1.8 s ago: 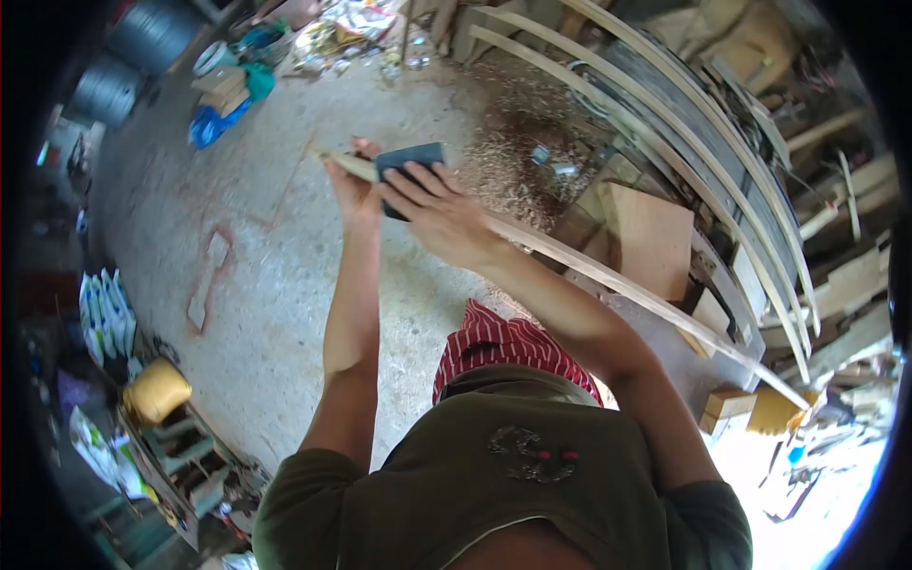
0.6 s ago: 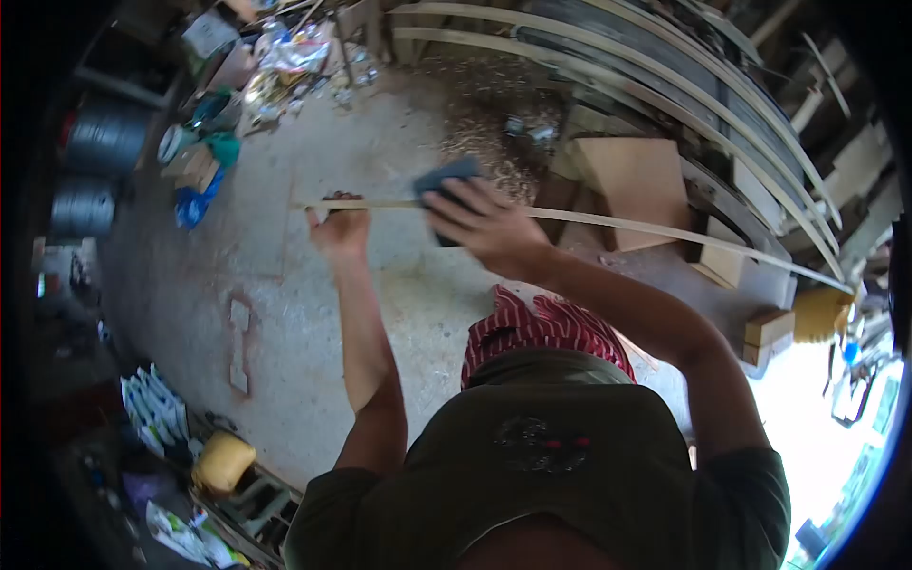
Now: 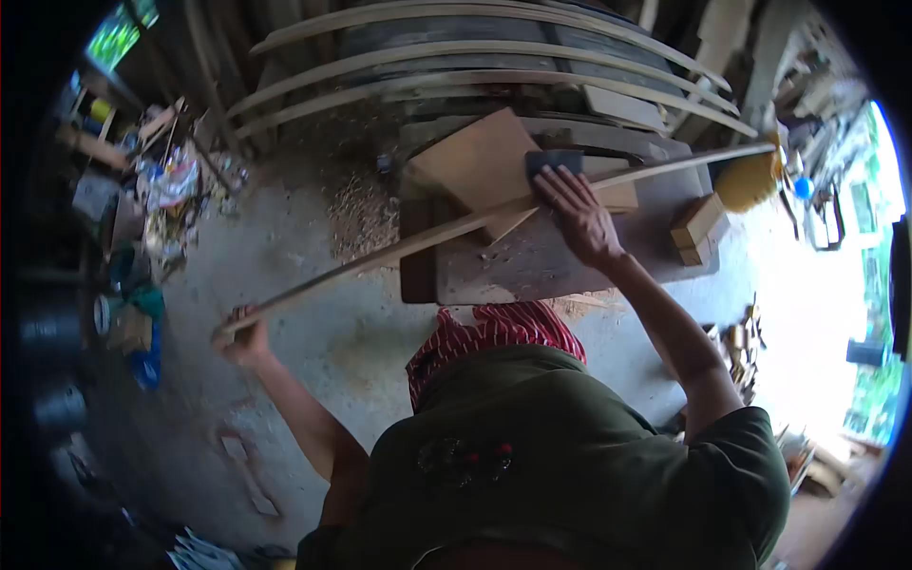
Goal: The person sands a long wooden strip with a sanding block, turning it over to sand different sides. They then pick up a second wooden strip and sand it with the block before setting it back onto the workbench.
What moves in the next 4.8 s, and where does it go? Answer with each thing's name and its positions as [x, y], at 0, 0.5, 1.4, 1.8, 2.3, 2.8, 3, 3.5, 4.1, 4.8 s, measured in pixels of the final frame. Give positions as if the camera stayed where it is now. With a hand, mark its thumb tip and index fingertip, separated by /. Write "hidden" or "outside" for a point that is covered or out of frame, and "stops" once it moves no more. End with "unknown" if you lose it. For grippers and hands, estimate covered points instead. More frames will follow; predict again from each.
dark sanding block: [554, 168] [617, 173] [611, 168] [646, 153] [664, 144] [721, 159] [716, 161] [699, 135] [684, 102] [641, 78]
long wooden strip with dark mark: [492, 215] [503, 215] [520, 197] [540, 189] [562, 180] [594, 175] [560, 159] [563, 92] [560, 85] [529, 80]
left hand: [210, 332]/[224, 327] [198, 326]/[203, 320] [305, 276]/[336, 261] [307, 270]/[339, 260] [312, 269]/[343, 260] [316, 267]/[345, 258] [302, 211]/[335, 204] [351, 99]/[361, 90] [403, 92]/[406, 94] [429, 84]/[413, 87]
right hand: [554, 210]/[535, 178] [605, 207]/[606, 172] [612, 200]/[608, 168] [634, 182]/[641, 152] [661, 165]/[663, 140] [730, 156]/[720, 146] [723, 155]/[715, 145] [713, 131]/[704, 130] [687, 97]/[677, 106] [644, 97]/[641, 82]

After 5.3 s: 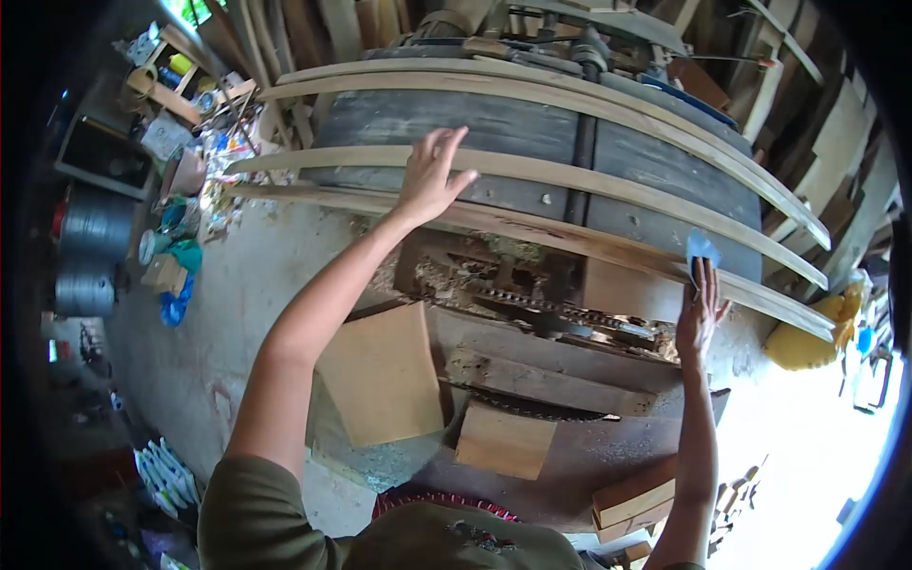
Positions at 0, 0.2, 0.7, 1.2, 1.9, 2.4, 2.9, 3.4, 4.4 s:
dark sanding block: [701, 252] [708, 253] [713, 258] [768, 340] [743, 494] [737, 495] [545, 468] [536, 448] [366, 432]
long plain wooden strip: [563, 174] [563, 174] [613, 195] [609, 254] [541, 424] [520, 412] [436, 402] [367, 378] [358, 350]
left hand: [467, 165]/[450, 124] [501, 188]/[512, 148] [486, 180]/[500, 160] [383, 266]/[392, 245] [363, 432]/[370, 435] [369, 427]/[390, 418] [326, 418]/[320, 391] [194, 361]/[213, 353] [158, 334]/[179, 327]
right hand: [689, 286]/[698, 260] [690, 289]/[704, 261] [697, 289]/[713, 262] [776, 353]/[752, 335] [751, 506]/[752, 476] [730, 505]/[740, 485] [556, 495]/[530, 476] [530, 472]/[522, 451] [367, 446]/[352, 423]

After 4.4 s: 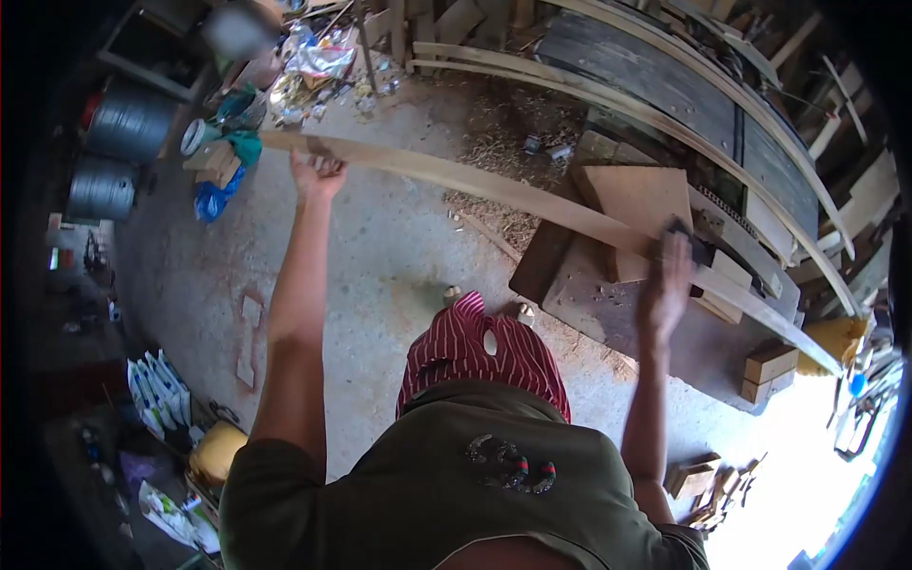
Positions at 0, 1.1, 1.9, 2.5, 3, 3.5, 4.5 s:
dark sanding block: [680, 245] [508, 182] [362, 160] [300, 143] [297, 142] [316, 146] [406, 139]
long plain wooden strip: [570, 214] [494, 193] [464, 191] [425, 181] [401, 181] [405, 181] [465, 178]
left hand: [291, 147]/[314, 153] [301, 148]/[316, 141] [281, 152]/[295, 142] [278, 156]/[291, 139] [277, 156]/[292, 144] [280, 157]/[292, 143] [275, 132]/[274, 130]
right hand: [659, 269]/[670, 235] [494, 204]/[500, 172] [358, 192]/[350, 163] [297, 170]/[290, 148] [289, 172]/[287, 152] [315, 164]/[308, 147] [398, 180]/[383, 143]

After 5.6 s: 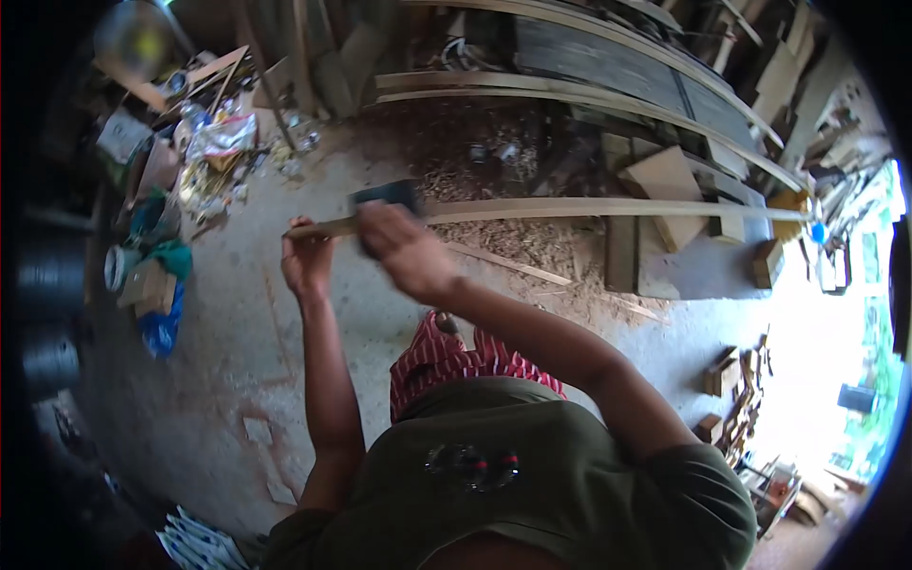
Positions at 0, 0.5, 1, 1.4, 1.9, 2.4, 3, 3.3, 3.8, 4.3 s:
dark sanding block: [388, 207] [617, 191] [544, 199] [490, 204] [557, 197] [593, 205] [716, 200] [693, 197] [728, 218] [618, 210]
long plain wooden strip: [556, 207] [548, 203] [578, 204] [549, 208] [590, 209] [621, 202] [632, 212] [626, 216] [627, 217] [619, 218]
left hand: [285, 231]/[289, 224] [288, 240]/[292, 220] [298, 244]/[304, 232] [294, 251]/[302, 232] [302, 255]/[309, 242] [378, 209]/[399, 214] [388, 213]/[420, 217] [382, 242]/[421, 234] [389, 239]/[437, 208] [384, 243]/[424, 214]
right hand: [389, 251]/[366, 217] [594, 205]/[594, 178] [537, 233]/[527, 197] [487, 248]/[466, 216] [548, 234]/[538, 198] [571, 233]/[576, 197] [701, 220]/[704, 194] [679, 230]/[684, 197] [714, 224]/[719, 204] [611, 246]/[605, 210]

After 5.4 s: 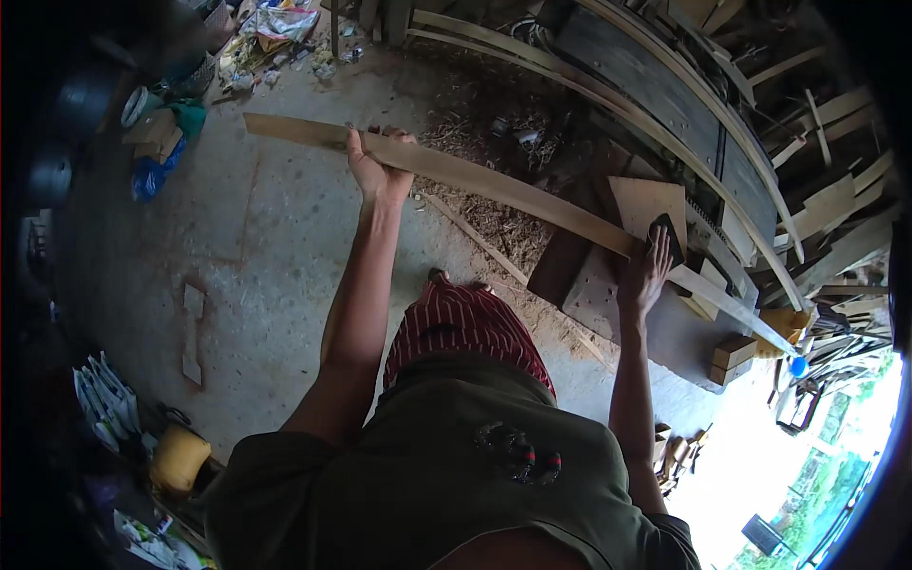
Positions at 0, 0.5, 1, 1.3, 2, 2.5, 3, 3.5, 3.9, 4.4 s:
dark sanding block: [664, 239] [502, 173] [479, 172] [678, 262] [728, 289] [722, 267] [704, 257] [669, 231] [678, 246] [736, 283]
long plain wooden strip: [556, 211] [555, 214] [572, 230] [573, 231] [633, 241] [632, 212] [630, 221] [615, 223] [610, 230] [620, 224]
left hand: [349, 130]/[376, 133] [342, 138]/[371, 121] [379, 151]/[418, 157] [387, 156]/[419, 166] [497, 139]/[530, 169] [479, 120]/[525, 133] [486, 138]/[525, 134] [415, 126]/[447, 150] [408, 145]/[434, 169] [422, 132]/[444, 136]
right hand: [635, 249]/[657, 224] [485, 216]/[479, 175] [462, 202]/[457, 172] [648, 266]/[662, 247] [707, 281]/[728, 274] [694, 264]/[720, 250] [678, 273]/[694, 247] [641, 253]/[652, 230] [652, 261]/[664, 241] [719, 283]/[732, 270]

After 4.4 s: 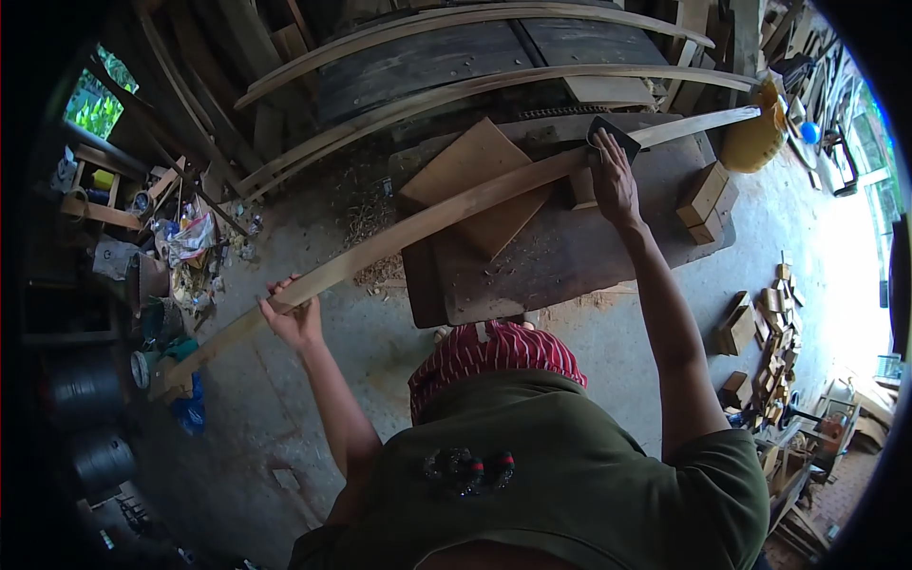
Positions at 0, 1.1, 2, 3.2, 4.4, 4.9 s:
dark sanding block: [613, 141] [543, 155] [527, 169] [412, 229] [627, 167] [658, 147]
long plain wooden strip: [456, 208] [453, 214] [475, 206] [396, 260] [478, 219] [528, 198]
left hand: [256, 296]/[268, 287] [307, 294]/[311, 295] [295, 291]/[295, 287] [259, 312]/[263, 298] [306, 278]/[321, 269] [370, 243]/[391, 253]
right hand: [594, 159]/[596, 134] [537, 196]/[526, 158] [522, 209]/[511, 176] [418, 269]/[395, 239] [601, 181]/[613, 157] [645, 172]/[646, 144]

